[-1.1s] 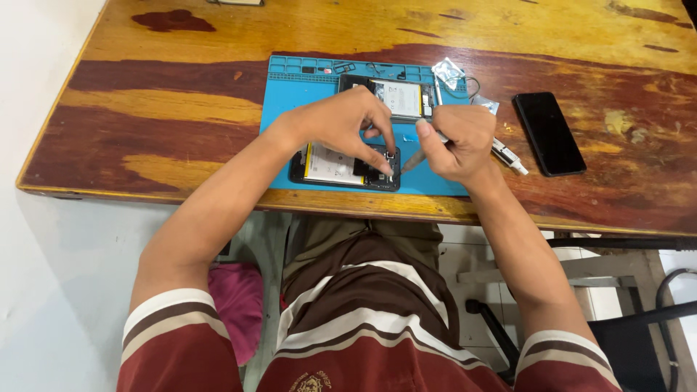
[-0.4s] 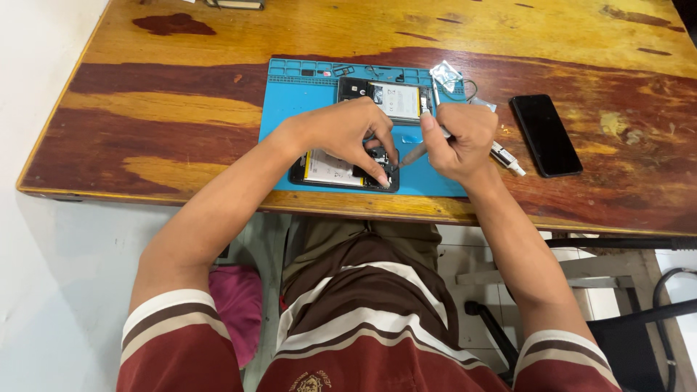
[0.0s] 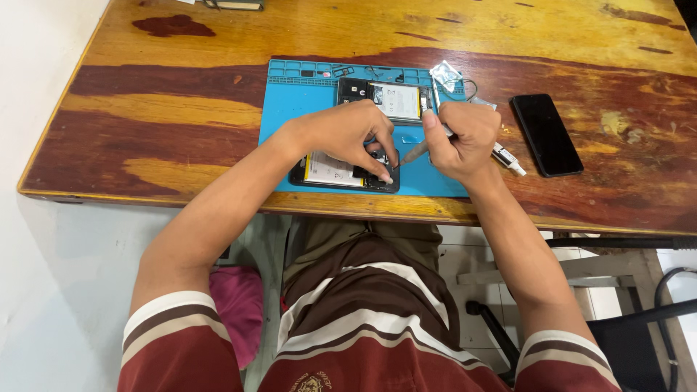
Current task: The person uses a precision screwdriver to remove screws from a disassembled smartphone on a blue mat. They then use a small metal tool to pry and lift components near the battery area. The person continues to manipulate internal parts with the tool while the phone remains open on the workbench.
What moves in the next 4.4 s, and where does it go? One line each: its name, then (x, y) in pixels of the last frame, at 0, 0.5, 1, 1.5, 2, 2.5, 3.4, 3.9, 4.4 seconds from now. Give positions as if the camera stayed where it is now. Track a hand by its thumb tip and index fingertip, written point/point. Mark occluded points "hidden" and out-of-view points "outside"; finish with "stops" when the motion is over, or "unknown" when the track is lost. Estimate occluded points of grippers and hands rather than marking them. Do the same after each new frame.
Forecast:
silver precision screwdriver: (426, 146) (426, 146) (426, 146) (426, 145) (424, 144) (433, 127) (410, 157) stops
left hand: (383, 184)/(393, 168) (387, 182)/(392, 172) (387, 177)/(393, 170) (387, 176)/(393, 169) (388, 174)/(390, 165) (384, 145)/(384, 138) (370, 135)/(374, 132) (375, 148)/(379, 141) (393, 172)/(394, 167)
right hand: (428, 110)/(449, 136) (427, 110)/(452, 136) (429, 110)/(453, 135) (425, 111)/(450, 135) (422, 111)/(444, 135) (469, 82)/(466, 116) (405, 129)/(419, 146) (399, 132)/(417, 147) (395, 140)/(413, 147)

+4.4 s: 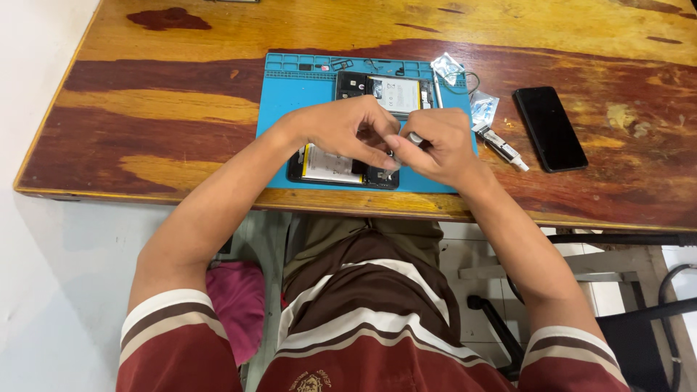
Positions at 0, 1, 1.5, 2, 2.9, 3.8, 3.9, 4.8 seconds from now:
silver precision screwdriver: (403, 154) (403, 160) (404, 158) (410, 152) (418, 108) (393, 151) stops
left hand: (388, 170)/(389, 165) (382, 181)/(384, 163) (386, 175)/(356, 144) (384, 153)/(381, 149) (381, 141)/(382, 132) (374, 133)/(377, 126) (376, 132)/(378, 126) (360, 172)/(366, 132)
right hand: (390, 137)/(409, 144) (394, 156)/(401, 152) (396, 152)/(403, 149) (413, 131)/(411, 134) (427, 87)/(428, 90) (397, 133)/(394, 135) (394, 137)/(391, 137) (394, 140)/(393, 137)

